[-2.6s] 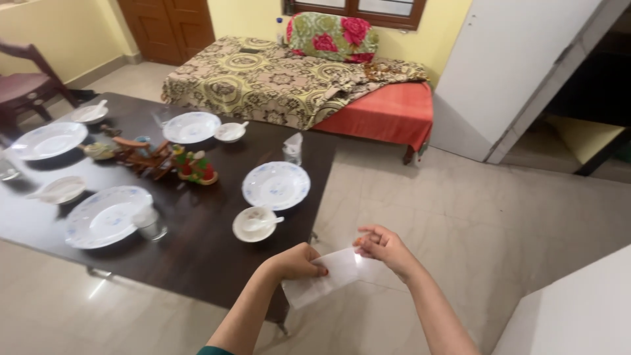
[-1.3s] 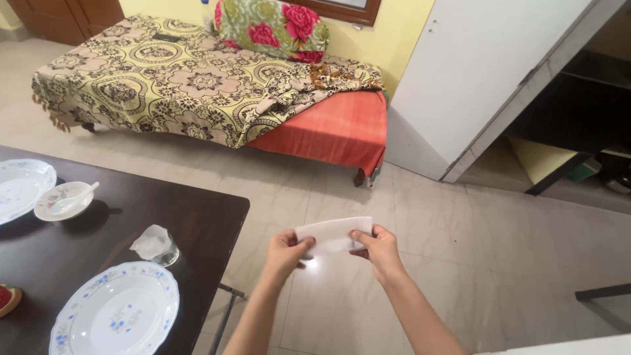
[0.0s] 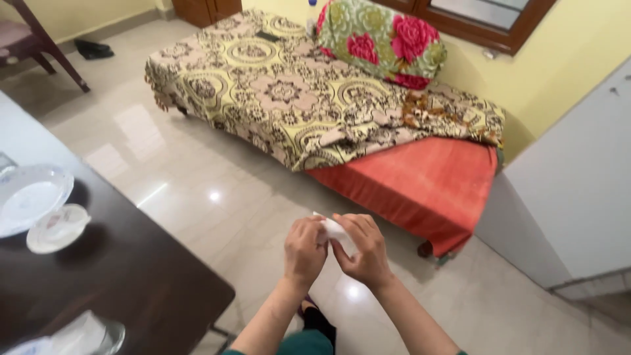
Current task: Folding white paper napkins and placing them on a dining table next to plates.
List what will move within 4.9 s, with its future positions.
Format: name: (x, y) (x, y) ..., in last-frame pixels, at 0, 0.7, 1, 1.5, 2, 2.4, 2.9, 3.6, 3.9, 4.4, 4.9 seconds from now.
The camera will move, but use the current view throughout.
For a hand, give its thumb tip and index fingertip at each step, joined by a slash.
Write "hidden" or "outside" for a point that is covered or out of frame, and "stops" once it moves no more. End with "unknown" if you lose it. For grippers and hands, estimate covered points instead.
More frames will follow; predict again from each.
small folded white paper napkin: (333, 231) (270, 124) (230, 126) (157, 119) outside outside outside outside stops
left hand: (324, 233)/(324, 228) (270, 131)/(273, 132) (226, 129)/(229, 135) (161, 128)/(161, 132) outside outside (8, 167)/outside outside (18, 126)/(40, 116) (62, 80)/(35, 87) (58, 167)/(64, 177)
right hand: (337, 238)/(336, 220) (286, 132)/(280, 126) (249, 129)/(246, 129) (173, 124)/(171, 125) (136, 101)/(137, 103) (87, 108)/(87, 114) (54, 120)/(53, 125) (33, 126)/(32, 132) (3, 112)/outside (61, 103)/(51, 133) (20, 49)/outside

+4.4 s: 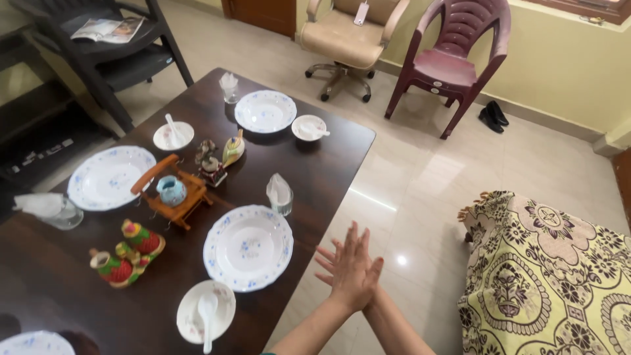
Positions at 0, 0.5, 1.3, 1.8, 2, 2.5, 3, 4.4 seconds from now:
left hand: (379, 258)/(363, 229) (292, 280)/(295, 269) outside outside outside outside outside outside
right hand: (364, 242)/(334, 239) (353, 306)/(324, 261) outside outside outside outside outside outside

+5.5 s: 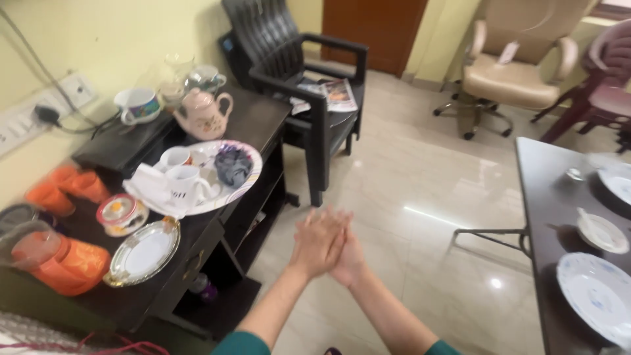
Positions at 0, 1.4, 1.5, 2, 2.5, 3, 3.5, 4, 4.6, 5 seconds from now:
white mug with black lettering: (184, 185) (201, 187) (202, 186) (209, 184) (215, 184) (207, 174) (196, 160) hidden hidden hidden
large white paper napkin: (150, 188) (150, 186) (148, 183) (129, 168) (144, 123) (224, 146) (328, 132) (469, 198) (562, 292) (583, 296)
left hand: (344, 237)/(352, 218) (174, 179)/(167, 186) (173, 178)/(167, 185) (151, 165)/(140, 169) (136, 148)/(120, 131) (200, 149)/(200, 133) (334, 156)/(325, 139) (414, 178)/(415, 183) (527, 259)/(550, 271) (528, 217)/(538, 226)
right hand: (346, 214)/(314, 210) (222, 195)/(224, 200) (221, 194)/(224, 201) (229, 192)/(230, 200) (233, 195)/(239, 203) (261, 154)/(251, 157) (359, 161)/(352, 158) (537, 254)/(525, 245) (564, 318)/(546, 302) outside

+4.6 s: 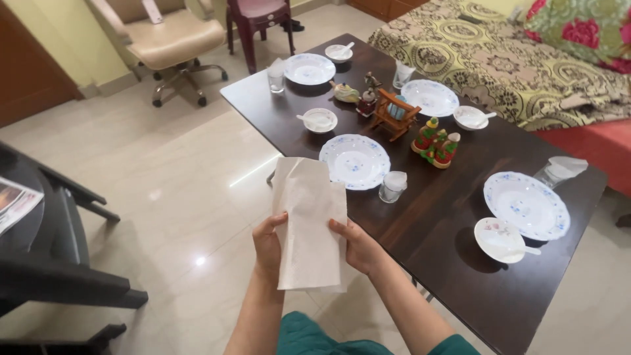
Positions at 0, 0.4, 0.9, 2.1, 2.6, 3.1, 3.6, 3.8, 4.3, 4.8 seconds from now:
large white paper napkin: (311, 225) (325, 202) (391, 220) (465, 232) (468, 232) (474, 228) (440, 214) (423, 202) (435, 209) (435, 218)
left hand: (281, 216)/(301, 204) (256, 179)/(269, 174) (317, 196)/(318, 197) (369, 220)/(370, 214) (369, 218)/(364, 218) (437, 213)/(422, 205) (431, 206)/(426, 203) (449, 213)/(428, 198) (473, 249)/(462, 206) (421, 195)/(432, 193)
right hand: (335, 219)/(323, 213) (402, 212)/(396, 207) (483, 232)/(479, 225) (569, 234)/(576, 234) (575, 231)/(582, 234) (539, 232)/(545, 236) (519, 251)/(508, 245) (487, 228)/(482, 217) (474, 215)/(470, 211) (471, 242)/(495, 251)

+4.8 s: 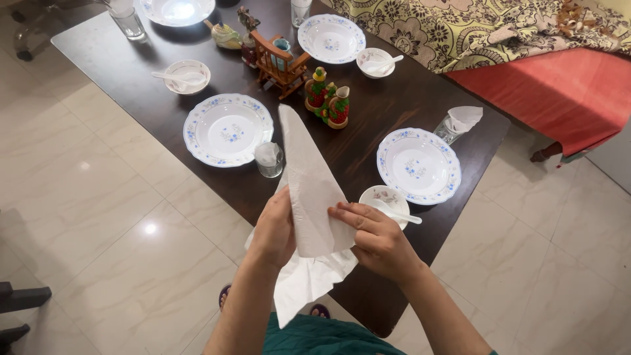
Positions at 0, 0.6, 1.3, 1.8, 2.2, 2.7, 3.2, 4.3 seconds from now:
large white paper napkin: (311, 212) (296, 203) (331, 236) (328, 225) (336, 210) (336, 211) (336, 210) (330, 211)
left hand: (293, 187)/(314, 180) (347, 213)/(343, 221) (345, 218)/(354, 223) (350, 220)/(361, 221) (357, 223)/(362, 221) (363, 231)/(364, 213) stops
right hand: (350, 236)/(369, 247) (359, 213)/(353, 217) (360, 219)/(363, 220) (369, 218)/(367, 221) (372, 216)/(364, 225) (378, 214)/(363, 222) (374, 216)/(363, 222) (370, 219)/(363, 223)

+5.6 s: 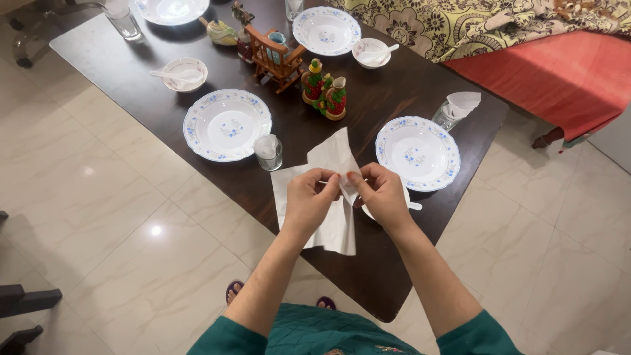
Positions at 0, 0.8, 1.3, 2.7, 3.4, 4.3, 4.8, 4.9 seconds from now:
large white paper napkin: (320, 192) (296, 196) (303, 193) (261, 192) (239, 217) (296, 250) (286, 271) (274, 285)
large white paper napkin: hidden (334, 168) (354, 167) (439, 185) (484, 198) (403, 211) (337, 169) (331, 188)
left hand: (339, 177)/(341, 179) (324, 152)/(321, 152) (290, 161)/(292, 168) (191, 185)/(191, 187) (177, 182)/(176, 184) (249, 202)/(250, 199) (285, 201)/(290, 195) (286, 201)/(292, 194)
right hand: (351, 174)/(352, 182) (345, 166)/(348, 163) (389, 161)/(388, 166) (507, 190)/(503, 189) (564, 207)/(563, 205) (424, 225)/(424, 221) (400, 148)/(390, 152) (408, 133)/(380, 121)

